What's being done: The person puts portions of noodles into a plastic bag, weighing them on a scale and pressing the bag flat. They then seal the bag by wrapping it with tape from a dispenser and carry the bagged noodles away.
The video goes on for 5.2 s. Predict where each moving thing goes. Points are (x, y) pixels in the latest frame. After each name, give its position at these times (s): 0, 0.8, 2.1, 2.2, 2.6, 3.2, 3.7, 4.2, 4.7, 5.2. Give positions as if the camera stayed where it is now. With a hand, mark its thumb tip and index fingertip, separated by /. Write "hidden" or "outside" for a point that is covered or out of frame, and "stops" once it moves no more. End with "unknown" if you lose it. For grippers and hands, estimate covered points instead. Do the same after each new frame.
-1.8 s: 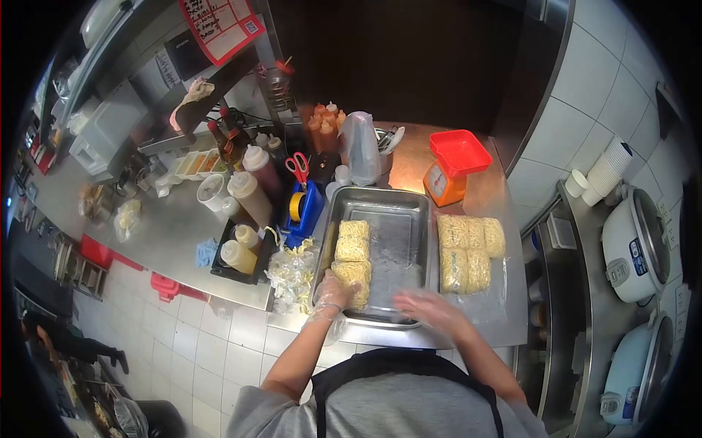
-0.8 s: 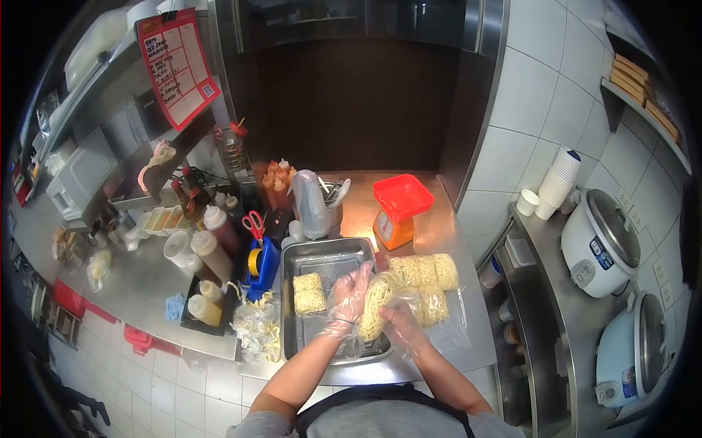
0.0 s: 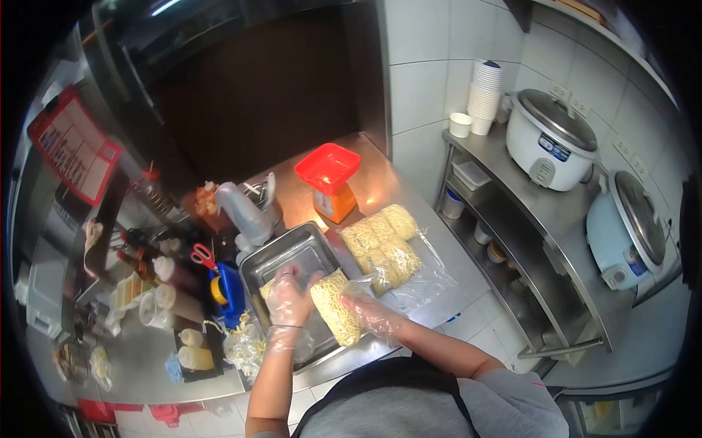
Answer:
wrapped noodle portion: (338, 309) (454, 308) (410, 245) (405, 245) (409, 246) (419, 242) hidden hidden hidden (414, 240)
left hand: (316, 273)/(297, 269) (442, 284)/(436, 263) (425, 273)/(425, 268) (428, 271)/(426, 267) (416, 298)/(413, 286) (420, 276)/(415, 261) (422, 279)/(421, 257) (419, 244)/(418, 241) (426, 271)/(429, 266) (395, 283)/(394, 282)
right hand: (340, 298)/(330, 301) (467, 313)/(468, 294) (434, 243)/(425, 240) (431, 241)/(420, 239) (410, 263)/(413, 241) (423, 252)/(416, 235) (408, 252)/(406, 248) (419, 264)/(413, 248) (411, 254)/(400, 238) (433, 292)/(416, 278)

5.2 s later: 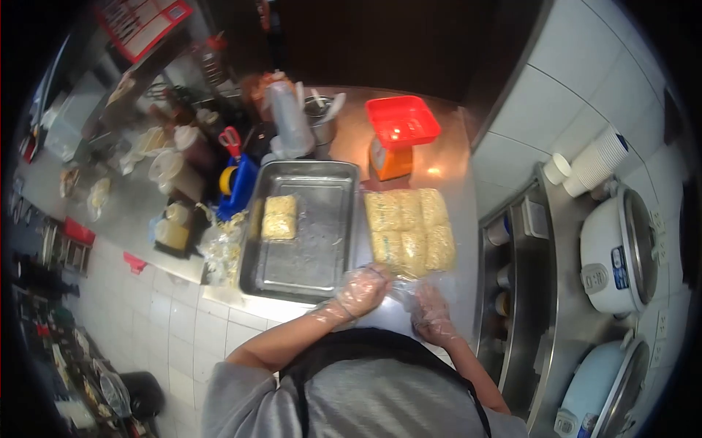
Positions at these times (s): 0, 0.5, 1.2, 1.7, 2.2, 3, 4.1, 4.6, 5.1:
wrapped noodle portion: (280, 218) (282, 214) (353, 251) (463, 310) (419, 305) (414, 240) hidden hidden hidden
left hand: (388, 282)/(388, 281) (293, 216)/(266, 209) (346, 255)/(367, 244) (428, 314)/(429, 273) (424, 290)/(421, 285) (416, 291)/(420, 288) (429, 239)/(436, 215) (446, 314)/(437, 317) (420, 318)/(421, 309)
right hand: (418, 312)/(413, 289) (374, 318)/(364, 303) (433, 272)/(392, 244) (471, 322)/(485, 300) (420, 311)/(431, 289) (398, 266)/(404, 241) (513, 317)/(508, 283) (470, 258)/(475, 206) (549, 237)/(522, 165)

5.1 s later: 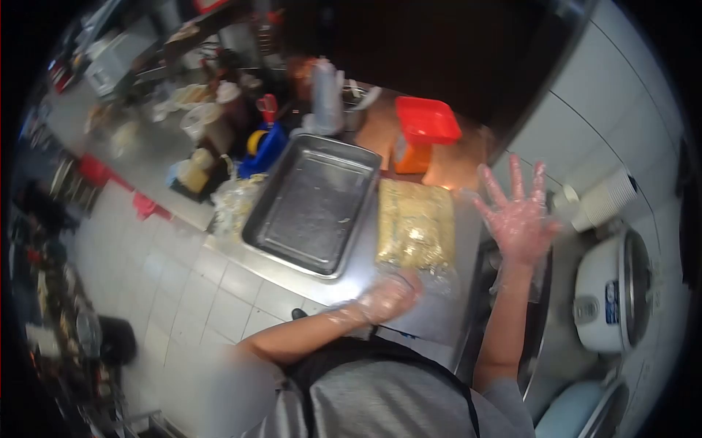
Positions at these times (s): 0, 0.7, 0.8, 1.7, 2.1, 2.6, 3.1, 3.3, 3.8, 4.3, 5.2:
clear plastic bag of noodle portions: (416, 227) (417, 227) (418, 227) (422, 228) (422, 228) (418, 223) (417, 220) (424, 227) (442, 236) (432, 238) (438, 241)
thin dark rubber band: hidden hidden hidden hidden (486, 287) (488, 287) (490, 288) (508, 278) (539, 270) (524, 283) (495, 306)
left hand: (409, 300)/(412, 291) (387, 272)/(394, 254) (409, 279)/(419, 256) (470, 280)/(474, 292) (467, 306)/(466, 303) (409, 261)/(411, 254) (425, 275)/(438, 253) (395, 245)/(402, 231) (417, 224)/(406, 210) (424, 206)/(411, 190) (411, 193)/(412, 202)
right hand: (541, 217)/(525, 160) (453, 278)/(456, 278) (449, 274)/(450, 274) (551, 271)/(508, 197) (524, 223)/(503, 196) (452, 263)/(457, 250) (464, 240)/(466, 242) (479, 226)/(481, 229) (512, 219)/(517, 223) (468, 248)/(474, 228) (497, 239)/(488, 248)

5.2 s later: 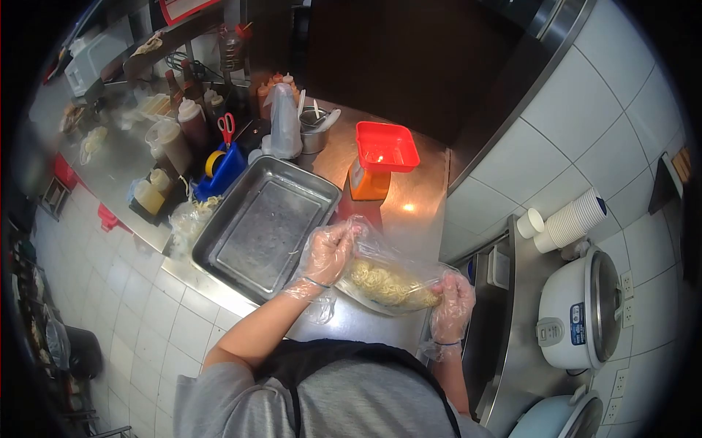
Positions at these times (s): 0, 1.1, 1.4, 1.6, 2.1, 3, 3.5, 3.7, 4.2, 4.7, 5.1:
clear plastic bag of noodle portions: (386, 280) (382, 278) (383, 278) (379, 279) (384, 290) (374, 289) (364, 283) (362, 282) (377, 291) (399, 252) (380, 273)
thin dark rubber band: (446, 343) (507, 339) (493, 346) (467, 348) (448, 349) (467, 346) (440, 325) (438, 322) (448, 341) (450, 301) (439, 323)
left hand: (358, 232)/(360, 240) (345, 255)/(342, 244) (344, 260)/(339, 244) (347, 260)/(341, 244) (358, 291)/(370, 263) (351, 252)/(342, 259) (340, 238)/(333, 234) (377, 293)/(398, 261) (349, 299)/(358, 262) (391, 233)/(379, 212) (345, 294)/(357, 269)
right hand: (450, 276)/(440, 285) (446, 305)/(455, 302) (444, 310)/(466, 299) (453, 316)/(481, 257) (427, 299)/(424, 291) (432, 297)/(441, 285) (372, 309)/(379, 262) (371, 312)/(373, 272) (397, 323)/(405, 279) (416, 263)/(424, 244) (400, 301)/(404, 287)

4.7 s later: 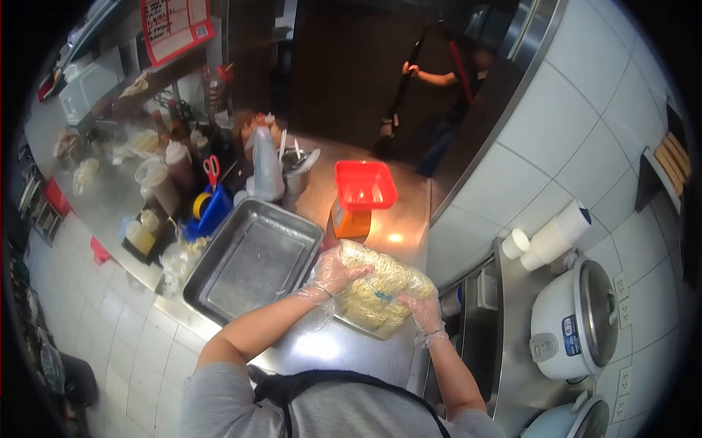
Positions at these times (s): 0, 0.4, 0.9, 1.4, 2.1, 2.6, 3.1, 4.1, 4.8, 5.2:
clear plastic bag of noodle portions: (381, 289) (364, 309) (361, 320) (358, 320) (355, 324) (366, 329) (366, 329) (366, 329) (360, 322) (359, 322)
thin dark rubber band: (434, 332) (425, 353) (414, 376) (379, 385) (410, 358) (435, 333) (423, 334) (318, 320) (329, 306) (342, 314)
left hand: (372, 271)/(359, 252) (331, 331)/(341, 306) (358, 348)/(373, 318) (354, 329)/(360, 304) (333, 288)/(334, 275) (423, 342)/(424, 335) (407, 341)/(416, 344) (302, 350)/(300, 361) (319, 343)/(321, 355) (335, 357)/(334, 362)
right hand: (398, 298)/(406, 278) (385, 335)/(388, 321) (381, 355)/(373, 344) (360, 343)/(374, 319) (387, 340)/(389, 315) (405, 275)/(380, 268) (408, 337)/(409, 340) (340, 290)/(343, 278) (350, 269)/(352, 274) (374, 282)/(380, 280)

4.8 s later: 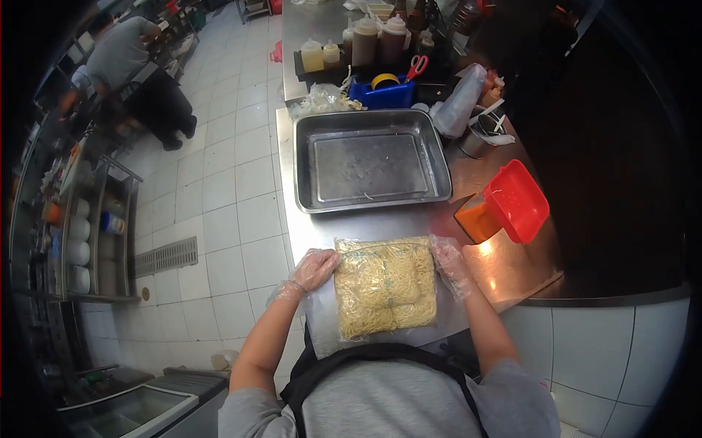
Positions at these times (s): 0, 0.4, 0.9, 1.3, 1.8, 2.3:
clear plastic bag of noodle portions: (385, 286) (384, 285) (383, 285) (383, 287) (316, 291) (141, 266)
thin dark rubber band: (384, 246) (383, 264) (384, 294) (383, 287) (311, 295) (142, 259)
left hand: (339, 257)/(330, 266) (334, 281)/(330, 283) (338, 307)/(336, 300) (341, 289)/(323, 269) (283, 267)/(296, 264) (132, 252)/(158, 245)
right hand: (433, 246)/(430, 252) (434, 277)/(440, 283) (430, 289)/(436, 292) (441, 269)/(433, 261) (320, 287)/(333, 265) (140, 271)/(141, 249)

